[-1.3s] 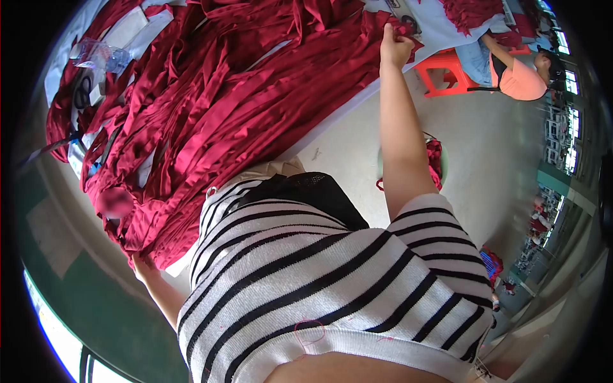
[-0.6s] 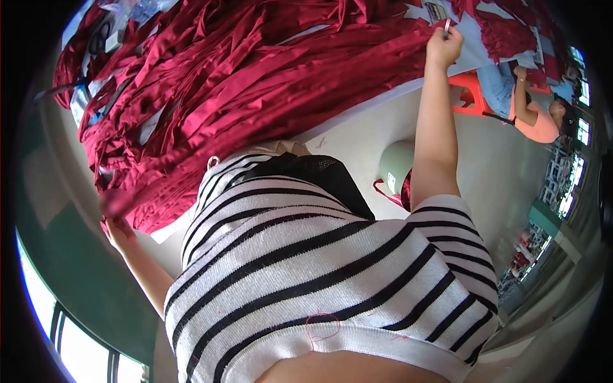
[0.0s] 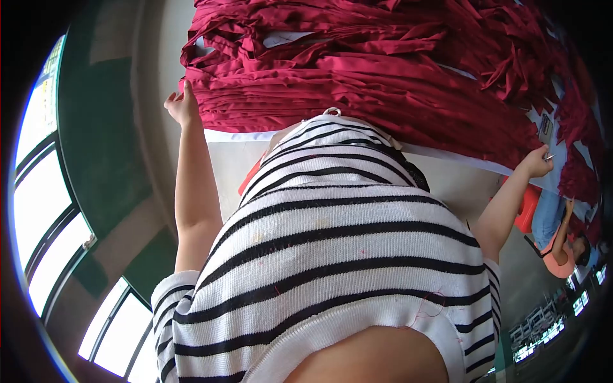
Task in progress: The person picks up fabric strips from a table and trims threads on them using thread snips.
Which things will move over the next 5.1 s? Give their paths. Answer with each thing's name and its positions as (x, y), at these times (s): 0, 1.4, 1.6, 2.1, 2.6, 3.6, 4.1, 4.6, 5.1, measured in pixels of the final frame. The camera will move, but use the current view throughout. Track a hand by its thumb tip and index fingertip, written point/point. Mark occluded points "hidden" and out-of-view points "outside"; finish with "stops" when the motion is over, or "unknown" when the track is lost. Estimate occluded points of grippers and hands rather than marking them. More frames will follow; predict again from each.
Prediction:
thread snips: (548, 158) (225, 68) (231, 79) (213, 110) (201, 118) (204, 113) (215, 111) (213, 107) (215, 105)
red fabric strip: hidden (197, 70) (203, 83) (174, 110) (173, 121) (171, 113) (186, 106) (178, 106) (180, 106)
left hand: (187, 82)/(180, 91) (189, 79)/(214, 61) (196, 96)/(224, 69) (186, 120)/(184, 110) (190, 133)/(183, 121) (198, 123)/(186, 117) (213, 116)/(202, 113) (208, 111)/(194, 112) (207, 109)/(196, 109)
right hand: (547, 143)/(547, 154) (218, 82)/(222, 89) (215, 99)/(227, 94) (201, 130)/(219, 86) (206, 129)/(193, 107) (201, 116)/(214, 111) (212, 118)/(215, 102) stops

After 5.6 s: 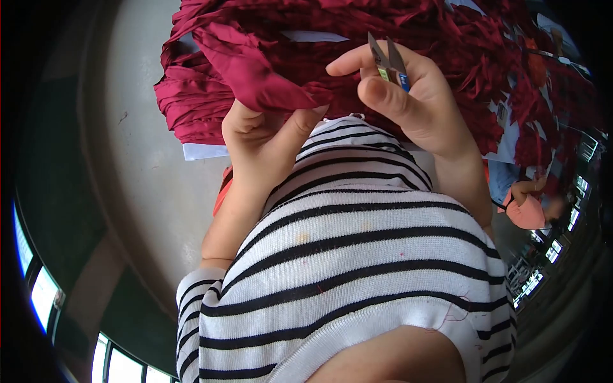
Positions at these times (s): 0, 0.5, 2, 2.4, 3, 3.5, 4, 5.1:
thread snips: (391, 67) (409, 41) (306, 88) (368, 68) (362, 144) (491, 87) (439, 78) (268, 109)
red fabric strip: (261, 84) (259, 88) (267, 81) (274, 82) (284, 114) outside (229, 83) (223, 130)
left hand: (318, 107)/(307, 98) (307, 108)/(290, 95) (281, 94)/(288, 77) (311, 103)/(288, 80) (262, 76)/(283, 80) unknown
right hand: (357, 90)/(342, 79) (377, 55)/(364, 52) (306, 104)/(315, 96) (343, 95)/(349, 58) (342, 163)/(344, 146) (474, 79)/(479, 77) (438, 85)/(425, 75) (268, 105)/(281, 121)

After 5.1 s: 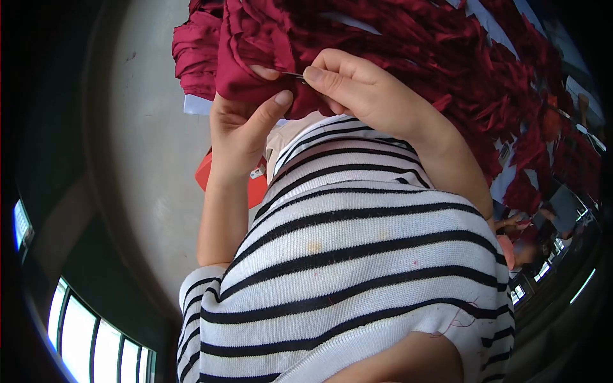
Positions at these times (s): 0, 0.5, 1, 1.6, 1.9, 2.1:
thread snips: (305, 77) (309, 79) (337, 89) (323, 101) (316, 104) (321, 101)
red fabric strip: (249, 84) (248, 86) (251, 87) (265, 85) stops
left hand: (285, 98)/(270, 71) (281, 101)/(268, 75) (273, 97)/(259, 71) (290, 106)/(289, 71) (292, 110)/(289, 77) (292, 111)/(289, 80)
right hand: (307, 73)/(313, 94) (310, 71)/(317, 97) (312, 115)/(306, 88) (323, 116)/(322, 92) (321, 118)/(320, 97) (325, 115)/(326, 89)

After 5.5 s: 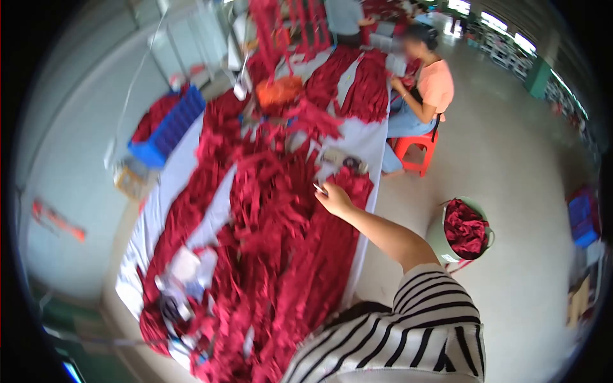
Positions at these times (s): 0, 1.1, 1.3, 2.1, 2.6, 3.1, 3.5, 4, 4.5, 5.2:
thread snips: (320, 189) (248, 365) (251, 367) (266, 367) (224, 351) (232, 361) (236, 370) outside outside outside
red fabric strip: hidden hidden hidden (267, 377) (235, 376) (234, 377) outside outside stops
left hand: outside/(230, 381) outside outside outside outside outside outside outside stops
right hand: (317, 194)/(322, 192) (252, 369)/(250, 366) (255, 373)/(253, 369) (272, 371)/(270, 366) (218, 354)/(218, 354) (231, 365)/(234, 364) (236, 379)/(236, 370) outside outside outside

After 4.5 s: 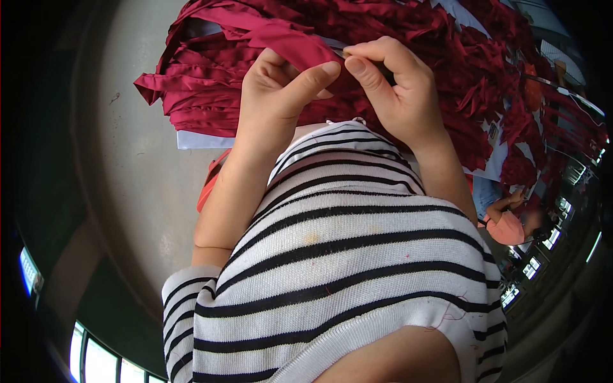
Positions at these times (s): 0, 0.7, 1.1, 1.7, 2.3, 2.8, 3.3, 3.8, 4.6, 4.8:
thread snips: (359, 59) (385, 52) (382, 81) (371, 121) (361, 89) (350, 78) (358, 111) (354, 117) (367, 18) (334, 53)
red fabric strip: (299, 49) (294, 52) (317, 78) (296, 70) (295, 67) (301, 67) (297, 87) (271, 83) (246, 79) (244, 81)
left hand: (330, 68)/(320, 57) (321, 72)/(309, 60) (301, 67)/(322, 55) (310, 77)/(322, 63) (317, 75)/(336, 71) (327, 73)/(343, 77) (289, 69)/(310, 72) (243, 63)/(258, 57) (270, 93)/(261, 77) (263, 95)/(258, 79)
right hand: (347, 65)/(354, 55) (348, 56)/(348, 57) (352, 85)/(360, 77) (350, 122)/(355, 116) (339, 97)/(355, 76) (339, 90)/(351, 75) (324, 119)/(335, 112) (325, 124)/(336, 118) (337, 18)/(342, 21) (329, 33)/(317, 43)

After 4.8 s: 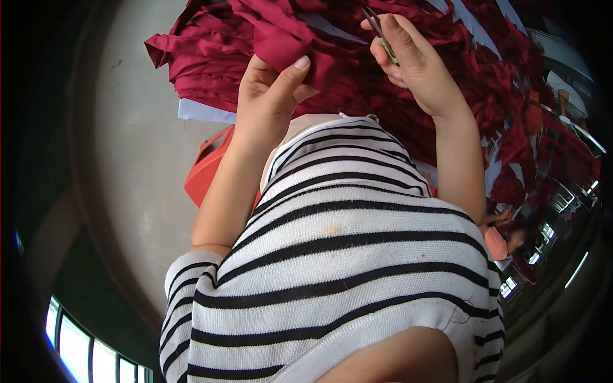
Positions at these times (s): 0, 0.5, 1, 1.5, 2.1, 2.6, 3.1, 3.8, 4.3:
thread snips: (382, 38) (330, 55) (326, 46) (379, 46) (408, 63) (371, 72) (396, 61) (521, 145) (504, 192)
red fabric strip: (284, 44) (281, 52) (288, 46) (310, 42) (324, 42) (323, 44) (328, 45) (494, 70) (456, 140)
left hand: (303, 62)/(299, 45) (293, 71)/(299, 51) (305, 64)/(309, 44) (293, 41)/(298, 31) (333, 58)/(325, 31) (337, 65)/(329, 41) (337, 63)/(334, 39) unknown
right hand: (385, 18)/(364, 26) (331, 43)/(342, 67) (326, 35)/(334, 56) (347, 60)/(339, 52) (433, 60)/(380, 38) (363, 82)/(370, 64) (386, 92)/(382, 49) (514, 141)/(520, 138) (504, 182)/(502, 182)

